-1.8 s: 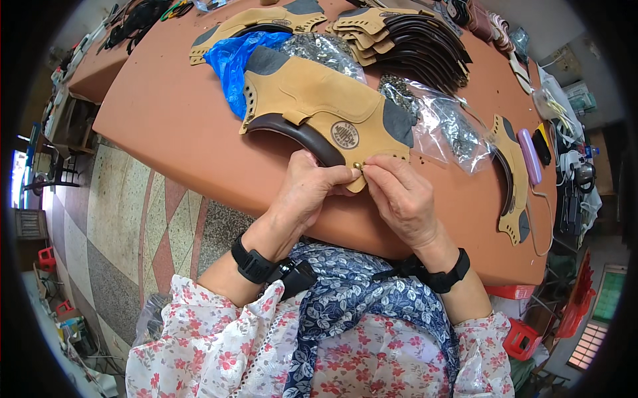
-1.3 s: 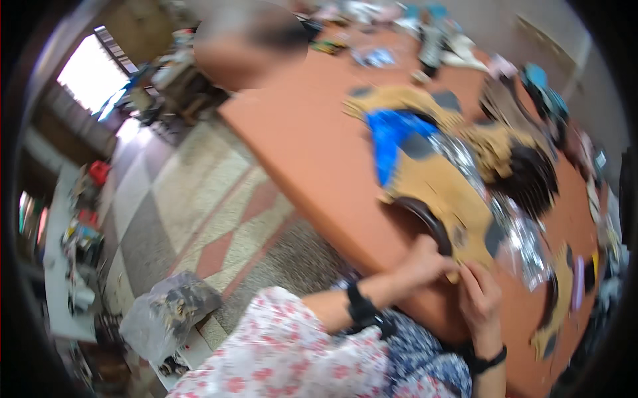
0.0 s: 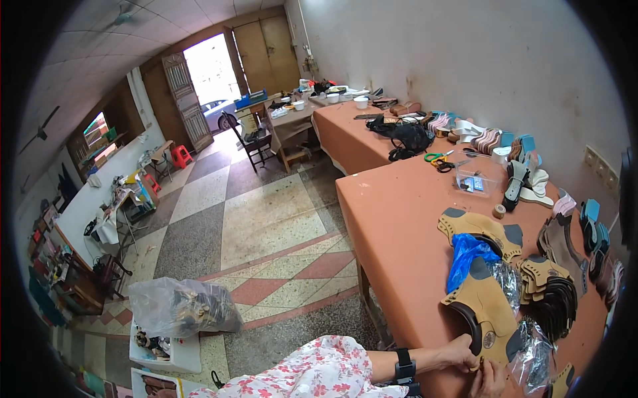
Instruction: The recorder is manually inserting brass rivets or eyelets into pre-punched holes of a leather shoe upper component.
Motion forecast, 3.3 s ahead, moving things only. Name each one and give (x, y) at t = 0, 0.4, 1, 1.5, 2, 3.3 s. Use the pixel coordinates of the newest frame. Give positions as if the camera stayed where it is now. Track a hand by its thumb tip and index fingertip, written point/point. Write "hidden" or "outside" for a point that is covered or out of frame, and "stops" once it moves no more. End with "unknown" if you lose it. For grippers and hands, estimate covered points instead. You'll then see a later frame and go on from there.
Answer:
tan leather shoe upper: (485, 310) (490, 310) (500, 306) (503, 304) (503, 305) (495, 313)
left hand: (476, 364)/(476, 354) (476, 362)/(480, 351) (480, 337)/(484, 330) (483, 335)/(486, 325) (483, 335)/(486, 325) (474, 358)/(480, 348)
right hand: (483, 371)/(486, 360) (492, 376)/(497, 366) (501, 383)/(503, 381) (499, 377)/(502, 374) (495, 380)/(498, 378) (482, 361)/(482, 363)

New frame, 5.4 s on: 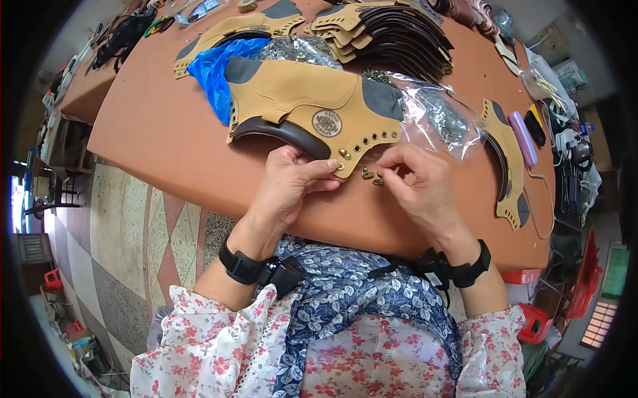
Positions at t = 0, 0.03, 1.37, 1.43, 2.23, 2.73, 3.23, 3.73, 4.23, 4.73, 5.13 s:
brass lace hook: (380, 168) (372, 167) (347, 174) (347, 174) (343, 172) hidden hidden hidden hidden hidden hidden
left hand: (332, 160)/(334, 152) (334, 161)/(336, 153) (340, 166)/(342, 154) (339, 165)/(342, 155) (337, 165)/(340, 154) (343, 167)/(345, 157) (352, 170)/(352, 153) (351, 170)/(348, 156) (349, 163)/(349, 152) stops
right hand: (390, 170)/(392, 168) (384, 169)/(386, 166) (360, 176)/(359, 170) (360, 175)/(358, 170) (359, 193)/(355, 184) (361, 192)/(354, 182) (366, 183)/(361, 176) (366, 190)/(358, 179) (370, 179)/(361, 163) (364, 181)/(356, 161) (365, 184)/(356, 158)

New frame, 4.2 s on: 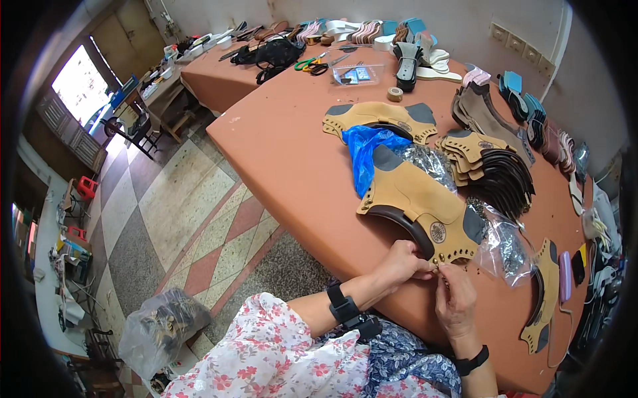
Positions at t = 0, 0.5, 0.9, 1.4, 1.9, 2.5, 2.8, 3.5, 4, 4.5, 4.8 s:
right hand: (444, 280)/(444, 267) (438, 281)/(441, 264) (438, 282)/(441, 262) (441, 281)/(441, 265) (441, 281)/(441, 266) (439, 283)/(440, 266) (444, 276)/(442, 262) (439, 281)/(439, 264) (431, 286)/(434, 266) (443, 276)/(446, 264) (448, 272)/(450, 264)

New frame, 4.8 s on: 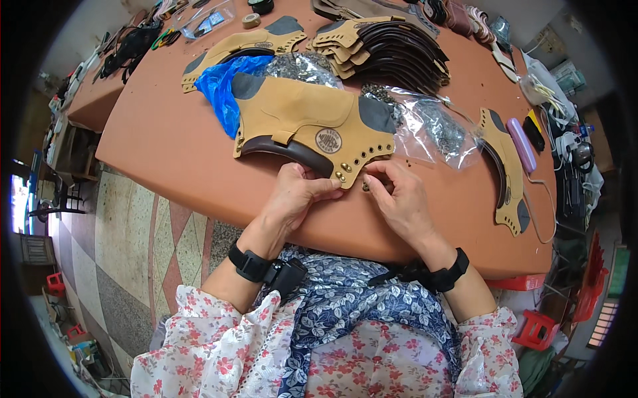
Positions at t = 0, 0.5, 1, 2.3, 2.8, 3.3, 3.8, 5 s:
tan leather shoe upper: (309, 116) (332, 112) (403, 138) (396, 154) (418, 154) (446, 155) (523, 198) (517, 182)
tan leather shoe upper: (509, 169) (509, 169) (516, 168) (441, 118) (445, 140) stops
beige power cord: (547, 191) (547, 191) (547, 191) (547, 191) (538, 185) (546, 160) stops
brass lace hook: (340, 176) (328, 178) (370, 215) (358, 234) (405, 241) (442, 246) (470, 249) (488, 208)
left hand: (339, 181)/(340, 165) (320, 186)/(316, 148) (352, 218)/(367, 180) (337, 242)/(352, 212) (356, 237)/(370, 215) (379, 236)/(399, 214) (421, 236)/(443, 198) (373, 193)/(379, 174)
right hand: (372, 179)/(372, 168) (387, 159)/(396, 141) (484, 182)/(499, 165) (449, 156)/(452, 139) (509, 185)/(511, 176) (513, 168)/(506, 156) (518, 232)/(513, 205) (523, 207)/(529, 196)

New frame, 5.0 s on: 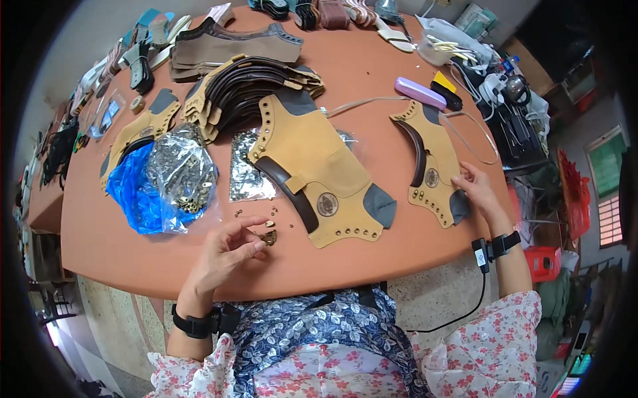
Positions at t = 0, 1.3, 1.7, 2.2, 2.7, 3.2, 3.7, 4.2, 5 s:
tan leather shoe upper: (317, 167) (240, 163) (195, 160) (193, 155) (201, 168) (208, 187) (183, 191) (185, 196) (191, 197)
left hand: (262, 245)/(266, 222) (239, 238)/(243, 215) (191, 208)/(191, 188) (188, 206)/(187, 184) (221, 225)/(221, 201) (231, 265)/(226, 253) (219, 213)/(216, 201) (212, 211)/(225, 205) (207, 206)/(221, 204)
right hand: (455, 178)/(460, 163) (281, 163)/(280, 142) (314, 220)/(314, 215) (306, 199)/(304, 191) (298, 217)/(300, 210) (285, 207)/(280, 205) (266, 217)/(264, 208) (244, 207)/(242, 204) (245, 208)/(245, 204)

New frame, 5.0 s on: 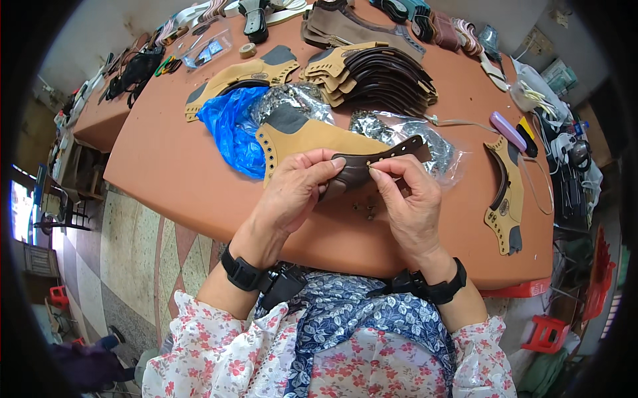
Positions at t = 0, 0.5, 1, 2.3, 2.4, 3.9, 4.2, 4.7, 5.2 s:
tan leather shoe upper: (324, 144) (321, 144) (321, 146) (329, 156) (331, 155) (308, 144) (311, 146) (313, 147) (311, 157)
left hand: (338, 158)/(350, 162) (343, 164)/(352, 165) (350, 168)/(359, 168) (356, 209)/(367, 189) (357, 213)/(371, 193) (326, 149)/(334, 138) (331, 157)/(339, 144) (332, 160)/(341, 149) (342, 169)/(353, 156)
right hand: (377, 173)/(378, 168) (371, 175)/(372, 172) (373, 178)/(376, 176) (420, 183)/(419, 180) (419, 187)/(418, 183) (403, 183)/(405, 181) (406, 183)/(407, 182) (407, 185)/(411, 183) (380, 171)/(380, 168)

